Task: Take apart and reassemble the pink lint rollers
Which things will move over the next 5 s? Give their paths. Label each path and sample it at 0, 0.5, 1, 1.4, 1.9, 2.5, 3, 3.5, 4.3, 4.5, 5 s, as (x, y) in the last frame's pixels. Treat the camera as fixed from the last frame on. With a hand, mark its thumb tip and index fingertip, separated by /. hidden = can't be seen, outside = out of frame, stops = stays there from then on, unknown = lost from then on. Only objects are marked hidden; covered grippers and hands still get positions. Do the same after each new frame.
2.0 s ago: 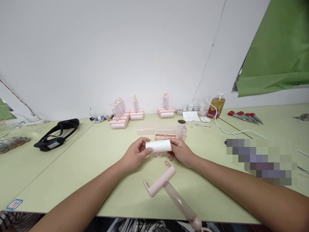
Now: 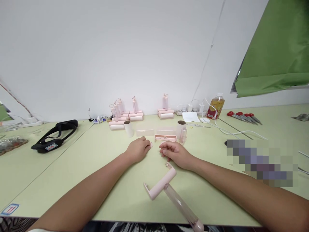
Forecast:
pink roller head frame: (162, 183) (164, 181) (147, 145) (145, 150) (147, 160) (143, 138) (147, 138) stops
clear handle tube: (181, 204) (182, 205) (156, 150) (156, 151) (158, 157) (155, 152) stops
left hand: (150, 146)/(150, 149) (169, 191)/(156, 184) (151, 145)/(142, 150) (149, 148)/(152, 148) (151, 159)/(153, 160) (146, 141)/(144, 143) (142, 137)/(144, 137) (149, 144)/(143, 141) (152, 146)/(151, 141) (151, 144)/(150, 146) (149, 140)/(148, 141)
right hand: (161, 151)/(159, 149) (161, 153)/(159, 152) (160, 154)/(159, 153) (161, 157)/(157, 150) (162, 164)/(160, 162) (161, 158)/(161, 159) (161, 159)/(159, 157) stops

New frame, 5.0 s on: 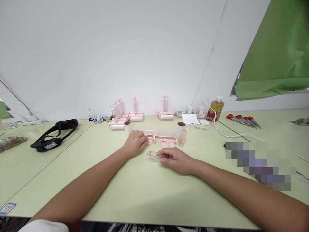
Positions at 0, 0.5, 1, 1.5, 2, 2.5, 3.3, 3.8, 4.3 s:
clear handle tube: (154, 155) (160, 157) (156, 152) (155, 159) (157, 162) (155, 161) (143, 140) (136, 130) (126, 131)
pink handle cap with hanging loop: hidden hidden (163, 152) (162, 157) (163, 161) (161, 160) (162, 162) (160, 163) (159, 164)
left hand: (148, 141)/(148, 142) (160, 161)/(158, 157) (152, 155)/(150, 154) (158, 163)/(157, 162) (160, 167)/(157, 164) (161, 166)/(156, 165) (158, 159)/(151, 160) (139, 130)/(140, 126) (128, 133)/(129, 129)
right hand: (161, 161)/(158, 159) (160, 159)/(158, 160) (161, 150)/(160, 151) (160, 158)/(164, 165) (162, 164)/(163, 171) (161, 162)/(168, 171) (164, 165)/(170, 168) (160, 165)/(167, 169) (160, 167)/(166, 169)

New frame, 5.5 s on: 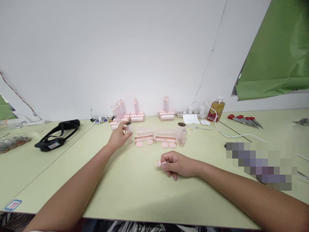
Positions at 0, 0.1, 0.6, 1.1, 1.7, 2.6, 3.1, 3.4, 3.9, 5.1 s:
pink handle cap with hanging loop: (159, 164) (159, 164) (160, 164) (160, 164) (147, 160) (135, 154) (134, 153) (135, 153) (139, 154) hidden
left hand: (131, 132)/(127, 123) (131, 132)/(127, 123) (145, 141)/(146, 135) (159, 169)/(159, 163) (143, 160)/(145, 160) (135, 161)/(130, 156) (135, 158)/(129, 155) (137, 158)/(133, 154) (141, 157)/(136, 157) (140, 154)/(135, 150)

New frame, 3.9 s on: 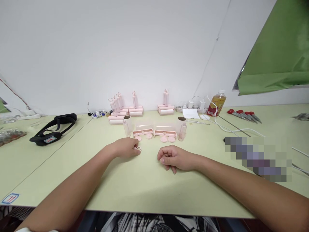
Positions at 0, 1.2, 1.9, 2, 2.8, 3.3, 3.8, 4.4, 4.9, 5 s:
left hand: (140, 151)/(135, 151) (139, 148)/(134, 144) (137, 145)/(134, 146) (141, 147)/(137, 148) (152, 158)/(146, 159) (160, 163)/(152, 164) stops

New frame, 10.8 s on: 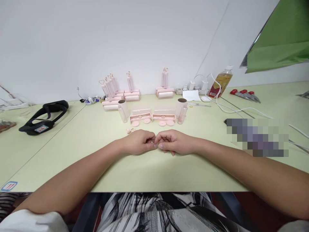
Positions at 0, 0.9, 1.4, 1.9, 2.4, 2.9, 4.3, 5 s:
white lint paper roll: (124, 109) (124, 109) (124, 109) (124, 109) (124, 109) (124, 109) (170, 124) (161, 131)
left hand: (158, 147)/(150, 146) (157, 144)/(152, 147) (157, 145)/(151, 147) (157, 145)/(151, 147) (157, 146)/(151, 147) (156, 143)/(153, 146) (152, 128)/(149, 127) (147, 129)/(148, 132)
right hand: (159, 148)/(157, 147) (158, 147)/(159, 148) (159, 147)/(158, 148) (159, 148)/(158, 148) (159, 148)/(158, 148) (159, 147)/(158, 148) (165, 128)/(161, 122) (158, 143)/(159, 136)

